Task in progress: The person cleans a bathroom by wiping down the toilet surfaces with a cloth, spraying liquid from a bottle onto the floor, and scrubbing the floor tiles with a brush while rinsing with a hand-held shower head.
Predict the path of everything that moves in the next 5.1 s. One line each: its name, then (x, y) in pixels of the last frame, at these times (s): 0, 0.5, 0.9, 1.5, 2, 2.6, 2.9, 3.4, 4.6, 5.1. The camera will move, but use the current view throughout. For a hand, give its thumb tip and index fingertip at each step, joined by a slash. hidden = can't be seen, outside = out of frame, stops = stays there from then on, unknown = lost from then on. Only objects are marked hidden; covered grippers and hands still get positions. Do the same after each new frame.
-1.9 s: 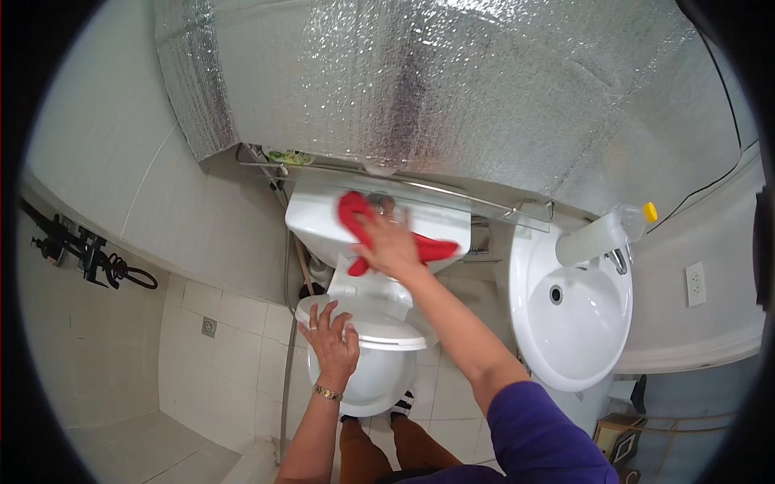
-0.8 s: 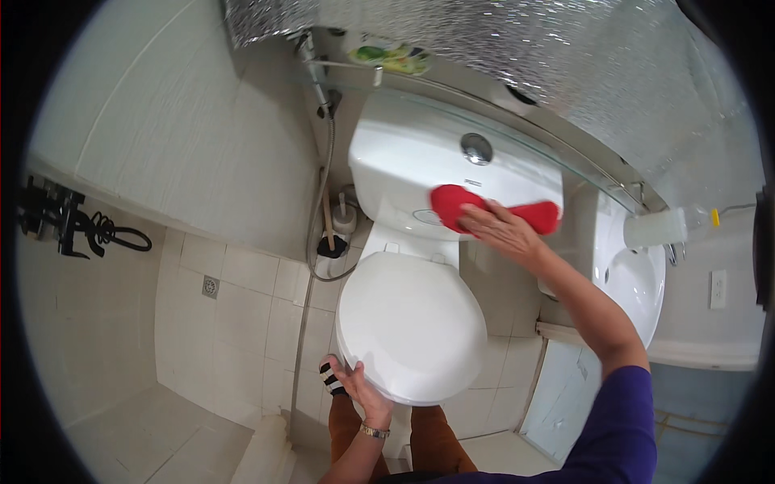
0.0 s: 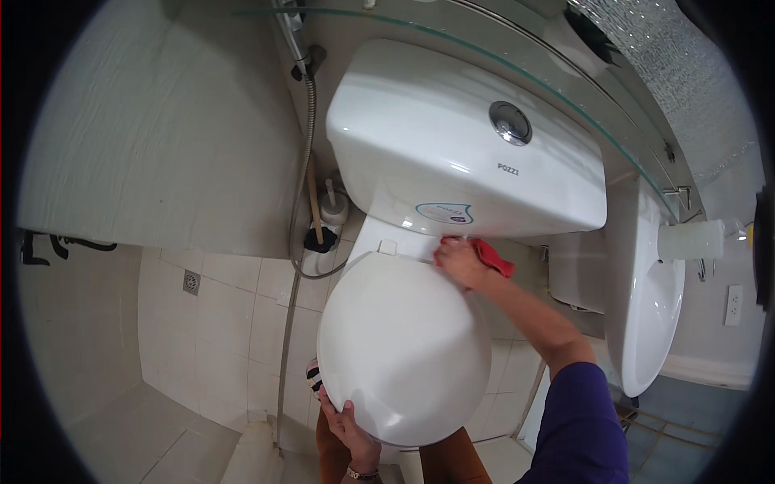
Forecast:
red cloth: (484, 255) (447, 247) (558, 256) (491, 245) (517, 237) (535, 247) (542, 252) (572, 248) (568, 247) (563, 242)
white toilet lid: (404, 346) (416, 345) (410, 343) (405, 341) (425, 342) (405, 345) (404, 343) (408, 346) (442, 331) (442, 331)
chrome toilet paper holder: (593, 204) (593, 204) (593, 204) (593, 204) (593, 204) (585, 216) (604, 221) (590, 234) (581, 228) (594, 236)
left hand: (348, 403)/(324, 384) (355, 402)/(331, 380) (339, 394)/(318, 372) (341, 394)/(336, 374) (367, 388)/(368, 370) (357, 397)/(339, 375) (351, 395)/(343, 377) (369, 402)/(348, 375) (472, 340)/(474, 309) (551, 239)/(559, 224)
right hand: (453, 269)/(443, 257) (468, 260)/(457, 249) (561, 257)/(575, 245) (522, 213)/(508, 207) (530, 227)/(526, 219) (550, 241)/(547, 236) (547, 245)/(551, 243) (562, 258)/(566, 250) (558, 258)/(563, 251) (550, 249)/(557, 241)

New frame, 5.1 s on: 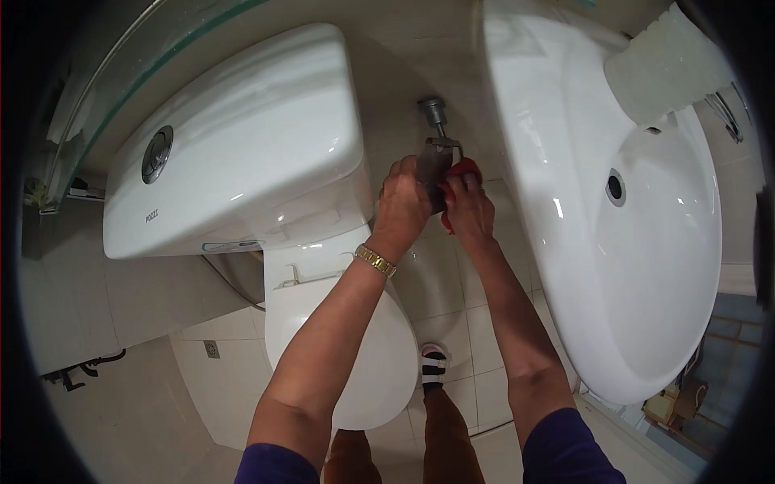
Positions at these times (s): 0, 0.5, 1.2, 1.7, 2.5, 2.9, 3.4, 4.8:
red cloth: (460, 179) (450, 160) (453, 207) (475, 235) (455, 158) (457, 156) (467, 204) (439, 160)
chrome toilet paper holder: (436, 160) (435, 147) (450, 156) (441, 149) (432, 149) (433, 147) (428, 139) (453, 148)
left hand: (417, 190)/(418, 165) (426, 190)/(427, 162) (447, 154)/(418, 147) (432, 156)/(425, 145) (419, 153)/(421, 142) (420, 151)/(420, 138) (431, 160)/(435, 138) (442, 154)/(406, 157)
right hand: (446, 196)/(449, 182) (426, 118)/(431, 128) (456, 142)/(450, 141) (475, 204)/(483, 198) (417, 114)/(434, 124) (417, 112)/(433, 119) (439, 156)/(450, 127) (459, 124)/(437, 134)

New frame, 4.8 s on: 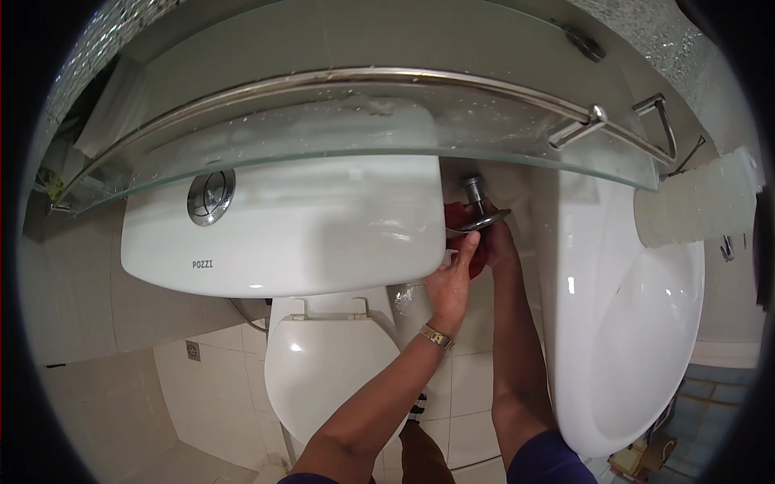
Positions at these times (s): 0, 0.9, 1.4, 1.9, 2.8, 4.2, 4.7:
red cloth: (466, 230) (461, 256) (435, 287) (464, 276) (470, 267) (283, 360) (379, 334)
chrome toilet paper holder: (481, 221) (475, 220) (467, 219) (462, 220) (459, 219) hidden hidden
left hand: (480, 239)/(442, 228) (507, 257)/(519, 239) (449, 228)/(420, 207) (440, 227)/(439, 215) (423, 321)/(418, 292) (286, 378)/(275, 366) (280, 381)/(269, 371)
right hand: (491, 200)/(469, 205) (519, 246)/(516, 237) (469, 241)/(440, 233) (463, 247)/(486, 231) (469, 240)/(493, 218) (269, 364)/(262, 348) (377, 348)/(368, 330)

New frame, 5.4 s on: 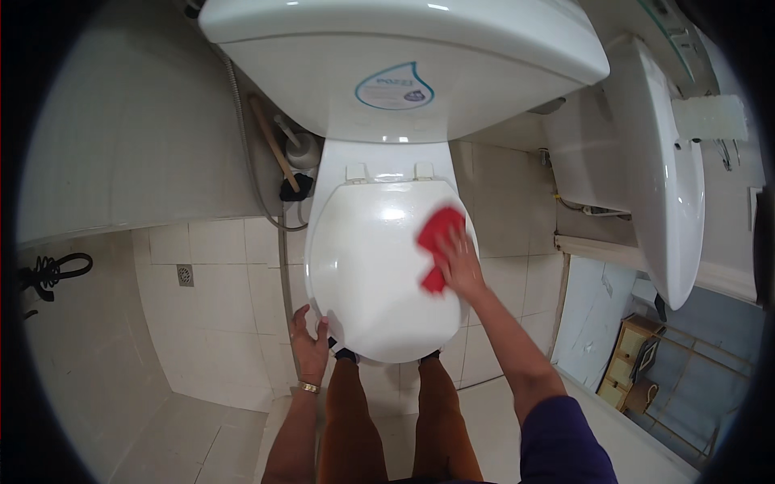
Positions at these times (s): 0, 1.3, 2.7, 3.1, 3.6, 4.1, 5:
red cloth: (438, 242) (435, 195) (546, 81) (283, 175) (528, 116) (364, 201) (439, 196)
white toilet lid: (390, 269) (389, 267) (396, 112) (405, 99) stops
left hand: (319, 320)/(301, 305) (357, 346)/(348, 345) (306, 62)/(316, 77) (272, 256)/(273, 254) (289, 301)/(287, 297) (354, 325)/(327, 306) (350, 322)/(313, 296)
right hand: (437, 263)/(434, 239) (433, 216)/(430, 194) (509, 131)/(527, 69) (340, 171)/(315, 160) (520, 132)/(505, 107) (363, 220)/(356, 212) (445, 206)/(449, 180)

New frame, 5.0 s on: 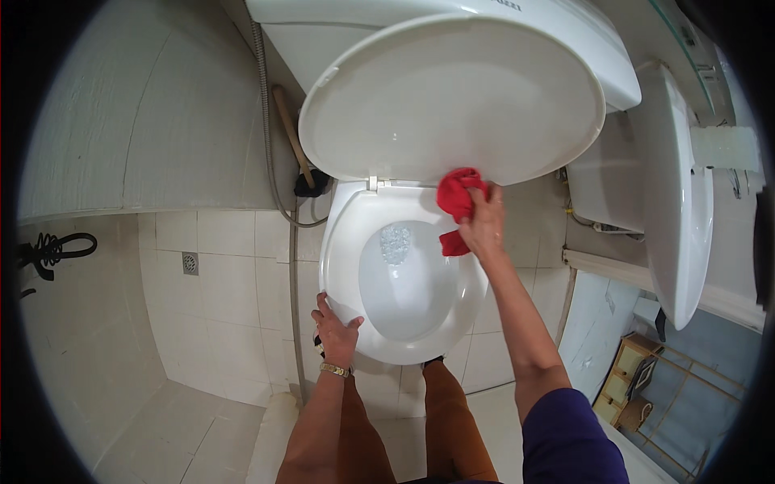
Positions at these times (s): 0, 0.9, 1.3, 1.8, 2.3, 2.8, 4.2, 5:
red cloth: (459, 203) (399, 202) (413, 197) (421, 183) (368, 192) (466, 200) (457, 215) (449, 239)
right hand: (464, 214)/(470, 189) (413, 200)/(415, 186) (411, 196)/(414, 186) (417, 195)/(422, 182) (367, 196)/(371, 178) (459, 207)/(468, 187) (474, 203)/(475, 191) (459, 243)/(448, 224)

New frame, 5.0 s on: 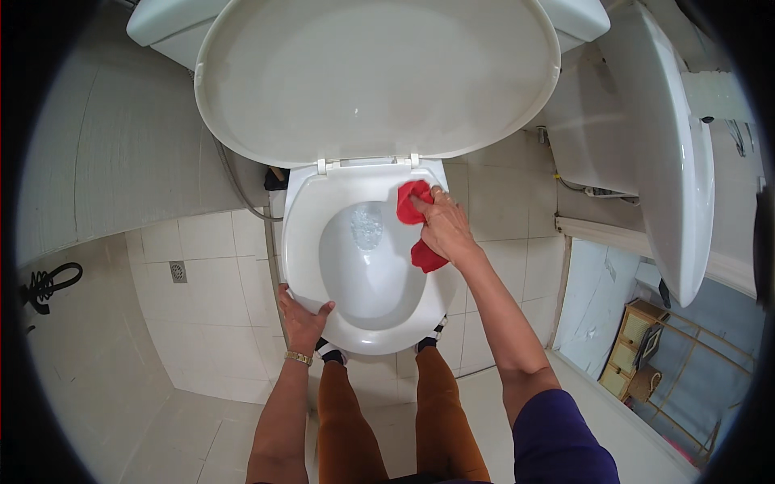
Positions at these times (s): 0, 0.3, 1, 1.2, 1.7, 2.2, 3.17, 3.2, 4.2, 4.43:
red cloth: (417, 218) (401, 167) (429, 231) (398, 326) (347, 194) (485, 343) (247, 109) (248, 133) (478, 170) (312, 187)
white toilet seat: (372, 260) (372, 260) (372, 260) (372, 260) (362, 261) (379, 258) (379, 96) (379, 96) (399, 82) (407, 79)
left hand: (329, 307)/(285, 287) (334, 306)/(289, 285) (332, 304)/(283, 285) (320, 300)/(289, 284) (318, 322)/(317, 329) (347, 307)/(315, 318) (143, 211)/(178, 214) (143, 223)/(176, 227) outside outside
right hand: (427, 221)/(413, 201) (406, 179)/(411, 165) (438, 247)/(427, 226) (404, 335)/(394, 316) (373, 214)/(358, 196) (520, 334)/(513, 316) (247, 135)/(209, 104) (249, 164)/(213, 141) (446, 167)/(470, 160) (301, 197)/(302, 198)

